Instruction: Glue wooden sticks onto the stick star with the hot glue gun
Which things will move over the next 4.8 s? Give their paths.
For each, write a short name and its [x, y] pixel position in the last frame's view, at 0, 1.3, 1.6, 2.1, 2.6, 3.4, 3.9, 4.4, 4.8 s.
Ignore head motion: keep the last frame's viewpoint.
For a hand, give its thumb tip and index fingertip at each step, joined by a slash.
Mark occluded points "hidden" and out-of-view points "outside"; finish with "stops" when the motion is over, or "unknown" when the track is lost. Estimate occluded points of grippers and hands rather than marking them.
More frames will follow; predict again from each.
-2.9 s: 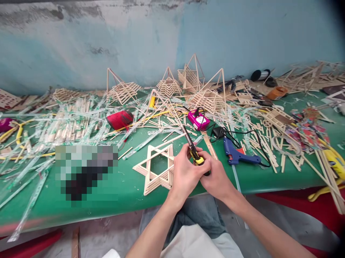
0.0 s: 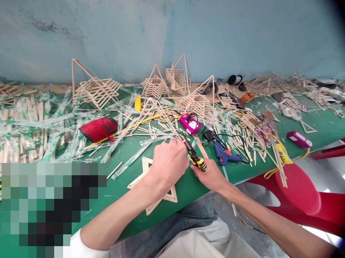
yellow and black wire cutters: [194, 156] [186, 148] stops
wooden stick star: [155, 186] [155, 186] [155, 186] [155, 186] [159, 183] [162, 181] stops
short wooden stick: hidden [158, 152] [151, 180] [169, 186] [167, 189] [165, 191] [163, 190] stops
left hand: [175, 152]/[178, 152] [154, 156]/[164, 156] [157, 179]/[161, 177] [157, 188]/[167, 185] [159, 204]/[151, 188] [146, 191]/[145, 190] [155, 192]/[154, 190] [153, 191]/[153, 189] [151, 192]/[151, 188]
right hand: [192, 165]/[197, 173] [185, 158]/[190, 153] [185, 156]/[190, 141] [175, 184]/[174, 180] [181, 180]/[180, 177] [178, 174]/[184, 169] [177, 188]/[178, 186] [178, 189]/[178, 186] [185, 187]/[180, 180]

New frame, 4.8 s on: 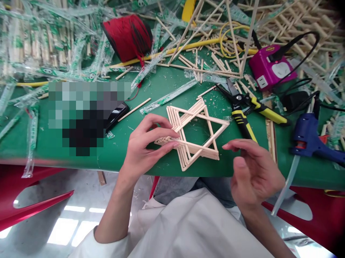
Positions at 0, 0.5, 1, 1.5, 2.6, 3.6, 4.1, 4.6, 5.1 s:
left hand: [178, 142]/[180, 137] [224, 151]/[233, 144] [247, 153]/[251, 155] [257, 154]/[256, 152] [265, 146]/[265, 163] [282, 153]/[305, 180] [284, 157]/[332, 133] [293, 155]/[315, 140] [295, 157]/[338, 146]
right hand: [233, 155]/[234, 143] [322, 160]/[249, 144] [299, 156]/[247, 153] [316, 166]/[249, 151] [324, 171]/[269, 160] unknown

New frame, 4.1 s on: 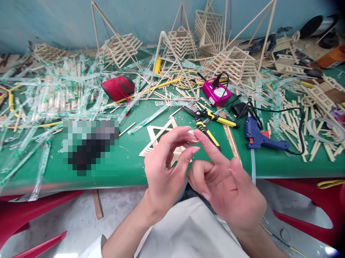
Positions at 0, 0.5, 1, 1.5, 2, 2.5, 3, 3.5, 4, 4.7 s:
left hand: [196, 146]/[192, 129] [199, 144]/[200, 134] [199, 145]/[200, 135] [199, 141]/[199, 145] [197, 144]/[200, 148] [198, 146]/[202, 145] [196, 142]/[199, 136] [201, 144]/[199, 148] [192, 137]/[197, 145] [152, 101]/[152, 119]
right hand: [232, 150]/[192, 133] [234, 149]/[195, 130] [235, 143]/[194, 132] [231, 155]/[187, 137] [224, 154]/[190, 134] [224, 148]/[193, 132] [237, 137]/[192, 128] [228, 139]/[186, 141] [222, 142]/[186, 138] [215, 142]/[210, 156]

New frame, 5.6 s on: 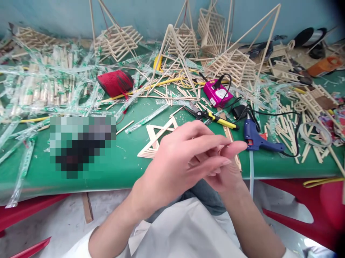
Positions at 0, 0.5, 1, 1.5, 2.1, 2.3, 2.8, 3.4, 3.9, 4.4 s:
blue hot glue gun: [257, 139] [257, 139] [257, 139] [257, 139] [257, 139] [257, 139] [257, 139] [264, 144] [298, 149] [247, 154]
short wooden stick: [170, 153] [170, 153] [170, 153] [170, 153] [170, 153] [170, 153] [170, 155] [154, 139] [150, 132] [160, 128]
left hand: [225, 155]/[233, 149] [233, 148]/[234, 158] [229, 146]/[231, 156] [122, 108]/[134, 110] [149, 148]/[155, 143] [149, 151]/[152, 143] [152, 151]/[158, 150] [142, 146]/[143, 147] [141, 143]/[142, 145] [148, 138]/[149, 140]
right hand: [235, 137]/[218, 164] [242, 143]/[222, 167] [243, 130]/[220, 156] [227, 127]/[226, 146] [204, 137]/[215, 115] [208, 130]/[213, 112] [262, 145]/[265, 123] [271, 150]/[271, 140] [271, 150]/[279, 147] [222, 158]/[228, 160]

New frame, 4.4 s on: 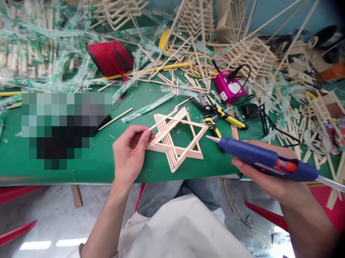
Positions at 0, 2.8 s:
blue hot glue gun: [264, 159] [225, 151]
right hand: [233, 161]/[239, 163] [205, 158]/[211, 163]

